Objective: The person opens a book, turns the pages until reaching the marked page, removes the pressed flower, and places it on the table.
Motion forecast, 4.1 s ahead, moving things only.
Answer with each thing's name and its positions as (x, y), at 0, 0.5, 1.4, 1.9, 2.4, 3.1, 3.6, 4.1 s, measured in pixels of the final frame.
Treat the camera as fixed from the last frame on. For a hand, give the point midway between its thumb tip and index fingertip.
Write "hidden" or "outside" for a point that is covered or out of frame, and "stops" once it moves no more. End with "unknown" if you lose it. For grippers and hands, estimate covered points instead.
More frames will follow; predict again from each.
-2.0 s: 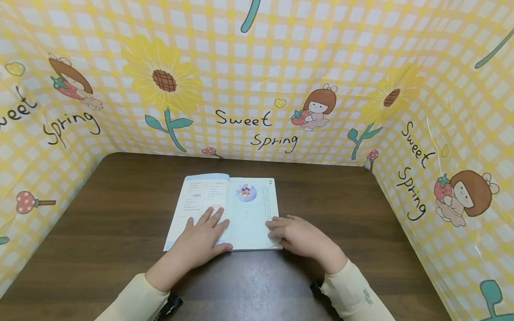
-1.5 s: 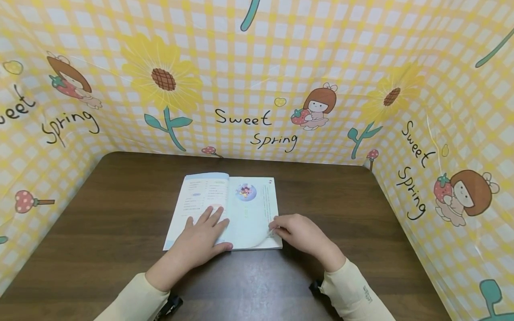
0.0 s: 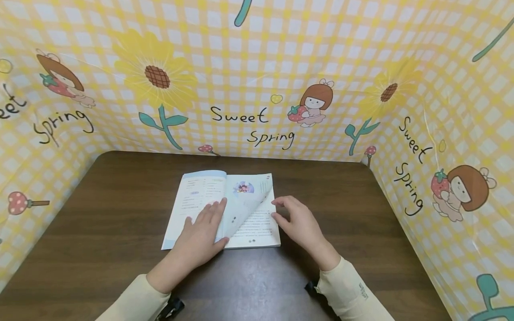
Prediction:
left hand: (219, 218) (209, 208) (218, 224) stops
right hand: (264, 208) (261, 212) (260, 217) (257, 225) (256, 233) (256, 236) (256, 235) (262, 235)

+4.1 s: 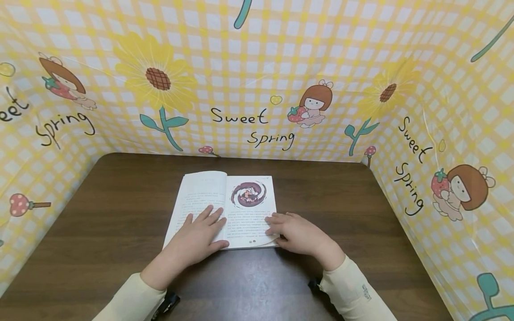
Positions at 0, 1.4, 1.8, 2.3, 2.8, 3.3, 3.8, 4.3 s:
right hand: (263, 235) (262, 220) (262, 215) (264, 206) (264, 206) (263, 208) (262, 209) (258, 216)

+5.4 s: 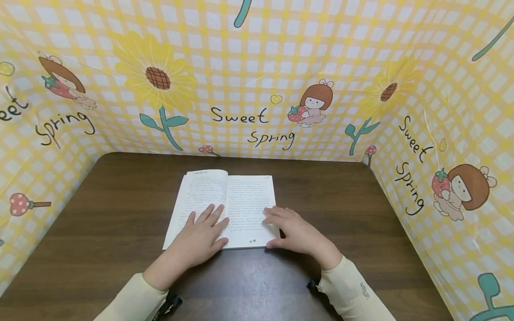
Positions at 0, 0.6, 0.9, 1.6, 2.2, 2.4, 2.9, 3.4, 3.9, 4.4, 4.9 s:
right hand: (257, 234) (256, 236) (256, 236) (259, 235) (264, 230) (264, 228) (264, 224) (263, 218) (267, 208) (264, 211) (258, 221)

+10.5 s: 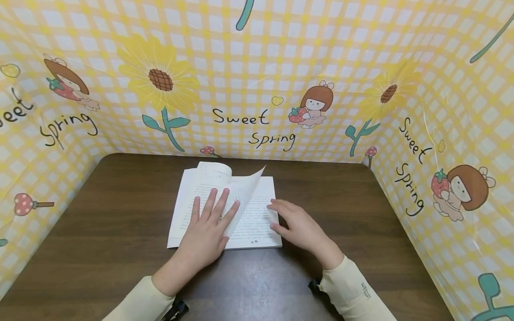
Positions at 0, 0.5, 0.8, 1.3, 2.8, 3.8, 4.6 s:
left hand: (224, 219) (225, 224) (223, 225) (221, 226) (222, 229) unknown
right hand: (261, 216) (257, 231) (258, 234) (259, 236) (260, 235) (268, 234) (262, 218)

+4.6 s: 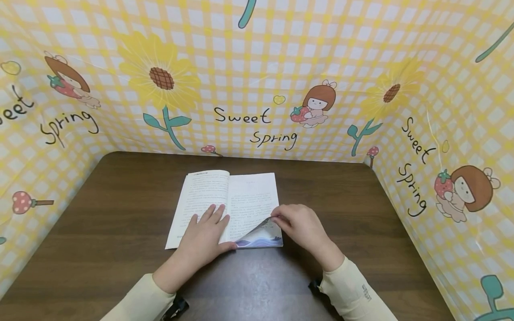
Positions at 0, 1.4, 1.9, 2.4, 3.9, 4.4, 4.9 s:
left hand: (225, 229) (224, 215) (226, 222) (225, 225) (226, 231) stops
right hand: (263, 217) (267, 210) (266, 211) (265, 213) (259, 233) stops

